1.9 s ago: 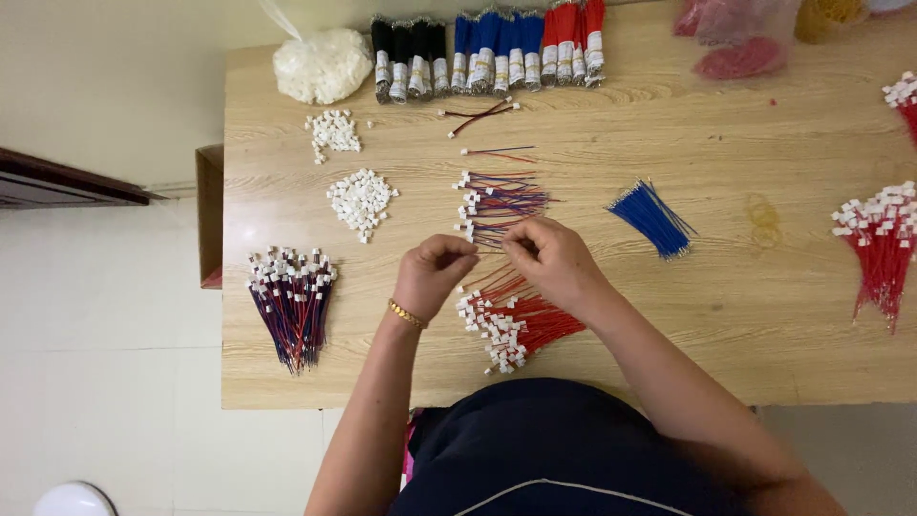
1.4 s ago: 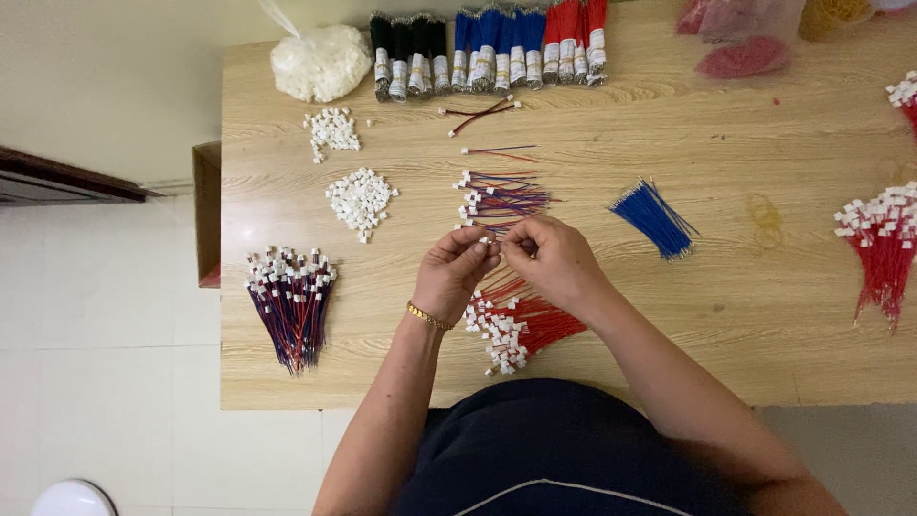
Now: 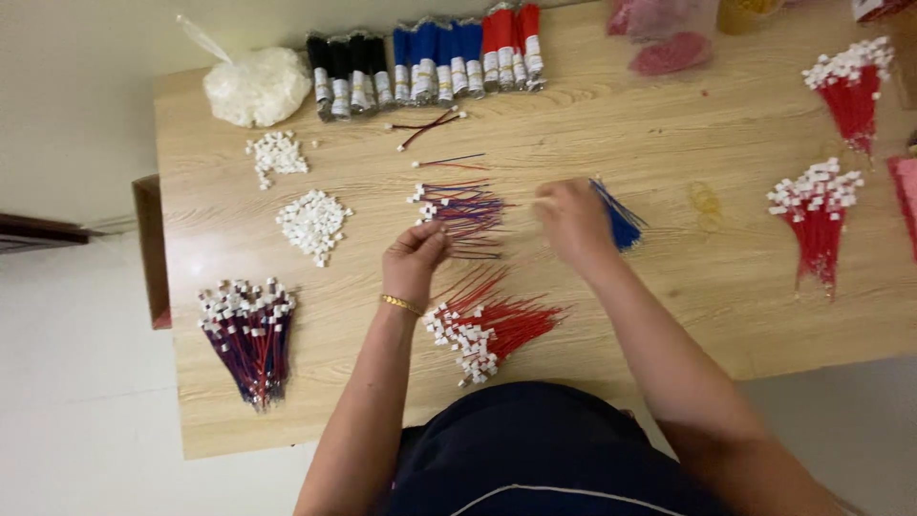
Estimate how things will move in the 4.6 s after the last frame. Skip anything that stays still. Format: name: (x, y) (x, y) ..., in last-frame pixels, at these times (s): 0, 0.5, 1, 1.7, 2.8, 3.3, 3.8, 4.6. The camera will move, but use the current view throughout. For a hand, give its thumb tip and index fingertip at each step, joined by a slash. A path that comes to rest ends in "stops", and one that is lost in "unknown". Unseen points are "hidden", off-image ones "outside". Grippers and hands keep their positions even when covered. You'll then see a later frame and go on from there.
small bunch of blue wires: hidden (591, 202) (639, 174) (663, 173) (502, 235) (488, 241) stops
red wire with white connector: hidden hidden hidden (459, 287) (464, 245) stops
left hand: (443, 237)/(440, 227) (427, 271)/(423, 254) (426, 289)/(425, 274) (431, 313)/(432, 304) (451, 252)/(453, 237) (447, 252)/(447, 240) (447, 258)/(441, 240) (456, 257)/(451, 243)
right hand: (536, 209)/(542, 191) (589, 207)/(606, 203) (637, 178)/(637, 178) (656, 179)/(651, 173) (475, 243)/(480, 235) (467, 248)/(473, 246) stops

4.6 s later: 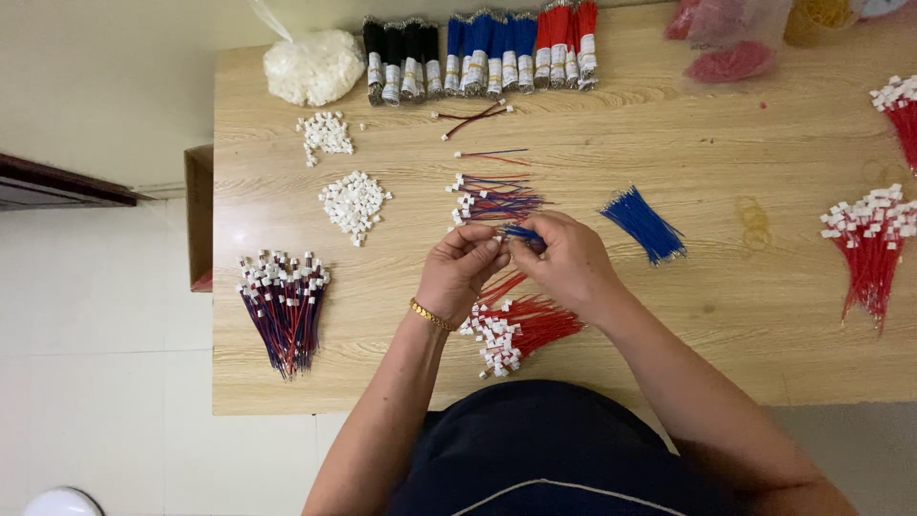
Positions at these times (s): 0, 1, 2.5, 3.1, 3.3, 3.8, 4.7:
small bunch of blue wires: (526, 235) (594, 179) (522, 245) (522, 247) (519, 249) (565, 192) (520, 253)
left hand: (495, 246)/(491, 232) (485, 258)/(481, 224) (480, 247)/(489, 240) (481, 250)/(490, 240) (485, 249)/(491, 242) (483, 251)/(477, 228) (480, 276)/(483, 267)
right hand: (511, 240)/(519, 238) (586, 175)/(580, 178) (505, 250)/(513, 243) (504, 252)/(515, 252) (504, 255)/(513, 255) (551, 191)/(553, 197) (507, 263)/(507, 262)

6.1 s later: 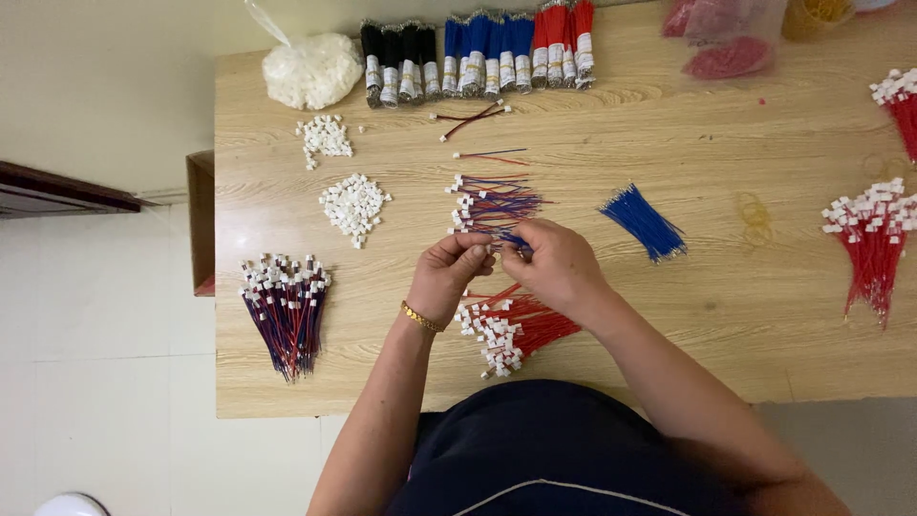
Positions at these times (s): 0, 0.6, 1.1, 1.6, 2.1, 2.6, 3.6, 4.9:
small bunch of blue wires: (517, 244) (559, 198) (527, 237) (526, 246) (513, 252) (527, 240) (521, 241) (553, 197)
red wire with white connector: hidden hidden (493, 293) (488, 295) (495, 258) (502, 247) stops
left hand: (481, 249)/(486, 239) (476, 251)/(470, 233) (470, 301)/(466, 287) (471, 300)/(466, 292) (491, 259)/(491, 249) (496, 252)/(494, 241) (482, 248)/(489, 233) (477, 238)/(481, 225)
right hand: (502, 250)/(516, 255) (543, 195)/(537, 199) (518, 241)/(515, 245) (514, 252)/(509, 246) (503, 264)/(501, 255) (505, 245)/(505, 246) (504, 248)/(508, 247) (529, 202)/(531, 210)

